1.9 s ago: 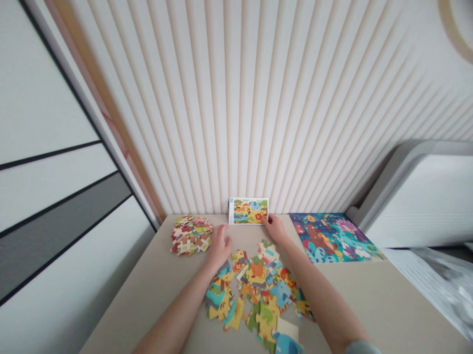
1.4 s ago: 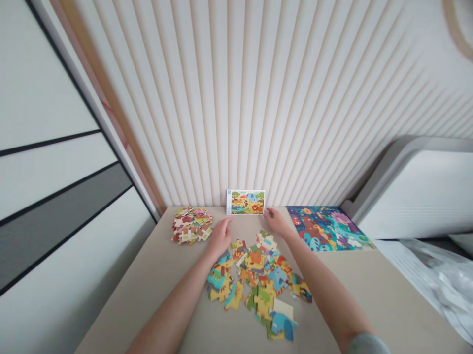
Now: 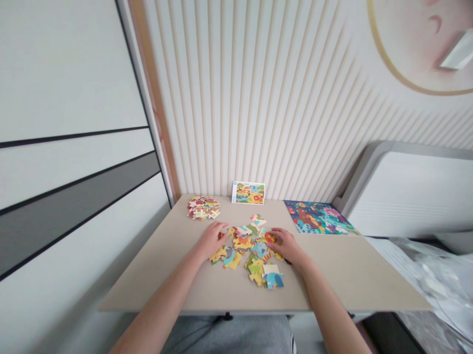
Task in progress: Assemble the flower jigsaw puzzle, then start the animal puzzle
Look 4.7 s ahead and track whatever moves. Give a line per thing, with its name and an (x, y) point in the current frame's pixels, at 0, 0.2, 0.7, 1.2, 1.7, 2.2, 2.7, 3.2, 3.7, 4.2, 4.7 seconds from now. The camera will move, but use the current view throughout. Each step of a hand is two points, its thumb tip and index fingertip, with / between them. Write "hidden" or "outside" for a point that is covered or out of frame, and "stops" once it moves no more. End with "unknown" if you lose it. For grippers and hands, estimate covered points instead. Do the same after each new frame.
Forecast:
red and yellow lion puzzle piece: (271, 238) (272, 236) (276, 230) (273, 231) (272, 232) (257, 234) (242, 242) (249, 229) (252, 230) (247, 233) (255, 224)
teal and gray puzzle piece: hidden hidden (221, 242) (221, 242) (220, 235) (229, 236) (234, 237) (240, 227) (237, 230) (238, 228) (237, 225)
left hand: (227, 233)/(230, 226) (227, 231)/(229, 227) (220, 221)/(222, 221) (232, 234)/(231, 228) (224, 223)/(224, 222) (233, 226)/(234, 224) (238, 230)/(239, 229) (240, 233)/(240, 231) (234, 228)/(234, 222) (240, 236)/(241, 227) (233, 227)/(235, 224)
right hand: (268, 244)/(268, 234) (269, 242)/(270, 233) (276, 230)/(276, 226) (273, 231)/(273, 229) (271, 232)/(271, 230) (257, 236)/(255, 224) (243, 244)/(242, 243) (254, 230)/(253, 231) (255, 230)/(253, 226) (251, 234)/(252, 232) (260, 225)/(261, 224)

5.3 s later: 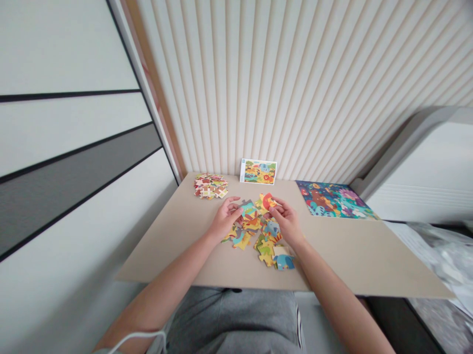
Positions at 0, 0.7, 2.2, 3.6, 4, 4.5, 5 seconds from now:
red and yellow lion puzzle piece: (266, 203) (266, 204) (240, 204) (242, 206) stops
teal and gray puzzle piece: (248, 207) (247, 207) (275, 196) (289, 206) stops
left hand: (245, 209)/(240, 200) (243, 209)/(242, 200) (241, 207)/(240, 207) stops
right hand: (271, 209)/(271, 200) (274, 206)/(274, 203) (282, 202)/(280, 208) (292, 209)/(292, 205) (280, 219)/(284, 213) (290, 209)/(291, 208) (275, 227)/(277, 222)

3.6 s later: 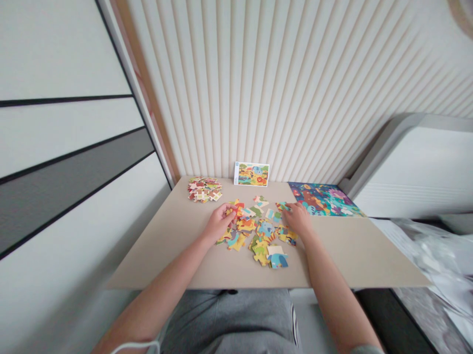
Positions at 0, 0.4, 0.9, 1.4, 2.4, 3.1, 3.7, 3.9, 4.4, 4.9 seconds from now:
light blue elephant puzzle piece: (266, 229) (266, 229) (266, 229) (265, 226) (252, 222) (249, 219) (249, 220) (251, 223) (247, 216) (243, 218)
orange striped puzzle piece: hidden hidden hidden hidden (268, 235) (268, 235) (264, 228) (261, 227) (252, 226) (253, 215)
left hand: (238, 213)/(236, 211) (238, 212)/(236, 210) (238, 213)/(236, 211) (239, 213)/(237, 211) (245, 222)/(244, 217) (243, 219)/(239, 203) (244, 219)/(238, 213) (247, 224)/(243, 216) (243, 217)/(240, 214) (241, 215)/(244, 213)
right hand: (285, 210)/(285, 206) (274, 220)/(277, 214) (283, 210)/(284, 209) (269, 227)/(271, 223) (265, 227)/(264, 221) (267, 231)/(270, 225) (263, 221)/(260, 217) (256, 225)/(259, 227) (258, 221)/(255, 219) (261, 218)/(260, 204)

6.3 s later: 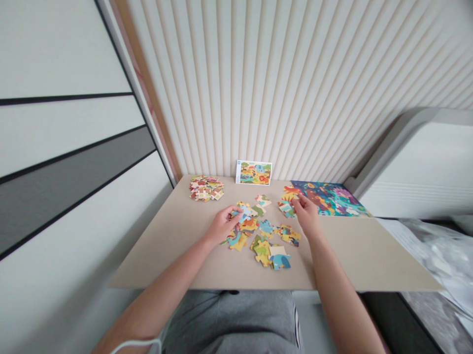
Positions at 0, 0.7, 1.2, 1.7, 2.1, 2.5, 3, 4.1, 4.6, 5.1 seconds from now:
orange striped puzzle piece: (291, 194) (287, 206) stops
blue and green puzzle piece: (267, 227) (267, 227) (266, 226) (263, 215) (250, 217) (246, 212) (243, 211) (242, 212) (233, 203) (243, 212)
yellow patterned puzzle piece: (285, 232) hidden hidden hidden hidden (289, 232) (285, 211) (252, 217) hidden hidden
yellow and pink puzzle piece: (292, 237) (292, 237) (292, 237) (292, 237) (292, 237) (292, 237) (292, 237) (279, 232) (260, 203) (246, 215)
left hand: (243, 215)/(242, 214) (244, 216)/(243, 216) (244, 216)/(243, 216) (245, 217)/(244, 217) (246, 221)/(245, 222) (244, 216)/(243, 217) (241, 214)/(241, 213) (243, 217)/(241, 215) (236, 208)/(233, 208) (247, 222)/(244, 216)
right hand: (294, 199)/(294, 193) (272, 235)/(272, 225) (274, 231)/(275, 227) (273, 219)/(274, 218) (268, 222)/(265, 217) (294, 244)/(294, 232) (285, 219)/(286, 205) (283, 240)/(281, 227) (265, 207)/(263, 197) (247, 225)/(250, 220)

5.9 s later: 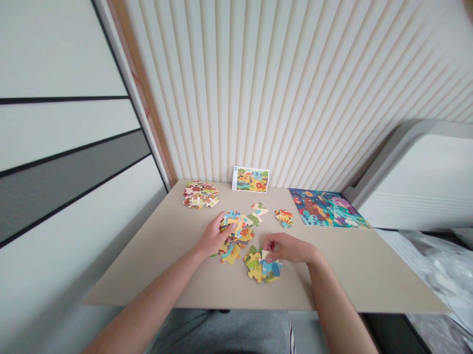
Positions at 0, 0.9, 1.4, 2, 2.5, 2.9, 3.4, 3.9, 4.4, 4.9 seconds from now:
yellow and pink puzzle piece: (238, 223) (236, 223) (236, 224) (235, 222) (234, 223) (231, 221) (214, 210) (212, 209) (193, 222) (185, 231)
blue and cream puzzle piece: (271, 265) (281, 218) hidden hidden hidden hidden hidden hidden hidden hidden
yellow and lime puzzle piece: (255, 265) (256, 265) (261, 230) (277, 216) hidden hidden hidden hidden hidden hidden
green and yellow puzzle piece: hidden hidden (269, 264) (269, 263) (275, 222) (276, 218) (276, 218) hidden hidden hidden
green and turquoise puzzle piece: hidden hidden (255, 258) (255, 258) (255, 258) (253, 258) (255, 262) (272, 229) stops
left hand: (236, 226)/(234, 220) (236, 223)/(234, 219) (235, 224)/(234, 220) (235, 223)/(234, 220) (235, 223)/(234, 220) (233, 221)/(232, 217) (215, 208)/(213, 203) (214, 208)/(208, 200) (196, 215)/(199, 210) (189, 224)/(190, 216)
right hand: (266, 261)/(265, 254) (262, 266)/(257, 253) (269, 229)/(271, 229) (271, 264)/(264, 252) (279, 219)/(282, 220) (256, 265)/(255, 245) (260, 267)/(256, 251) (274, 221)/(273, 217) (226, 249)/(221, 239) (227, 254)/(225, 244)

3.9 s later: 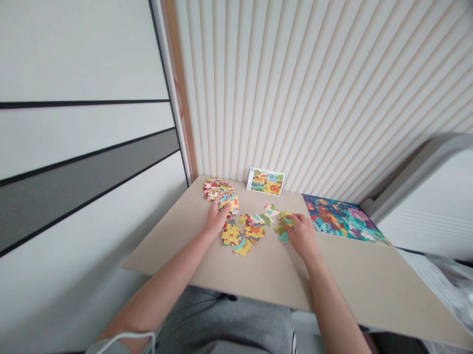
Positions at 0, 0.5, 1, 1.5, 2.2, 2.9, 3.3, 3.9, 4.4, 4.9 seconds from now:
yellow and pink puzzle piece: (229, 204) (212, 213) (204, 220) (197, 221) hidden hidden hidden hidden hidden hidden
yellow spotted puzzle piece: (231, 235) (231, 235) (231, 235) (227, 235) (205, 221) (201, 220) stops
orange and green puzzle piece: hidden hidden hidden hidden (239, 249) (294, 224) stops
gray, blue and orange puzzle piece: hidden hidden (229, 226) (229, 226) (229, 226) (229, 226) (227, 230) (227, 238) (228, 238) (229, 232)
left hand: (230, 203)/(226, 195) (215, 208)/(217, 203) (207, 215)/(208, 207) (225, 245)/(231, 222) (206, 225)/(209, 214) (218, 234)/(229, 230) (220, 237)/(222, 237) (218, 236)/(226, 234) (218, 235)/(229, 230) (218, 234)/(221, 225)
right hand: (286, 223)/(285, 219) (239, 241)/(235, 232) (239, 246)/(238, 237) (237, 250)/(234, 230) (242, 252)/(237, 240) (291, 223)/(289, 220) (258, 242)/(255, 232) (257, 247)/(252, 238) (245, 269)/(238, 254) (241, 261)/(237, 243)

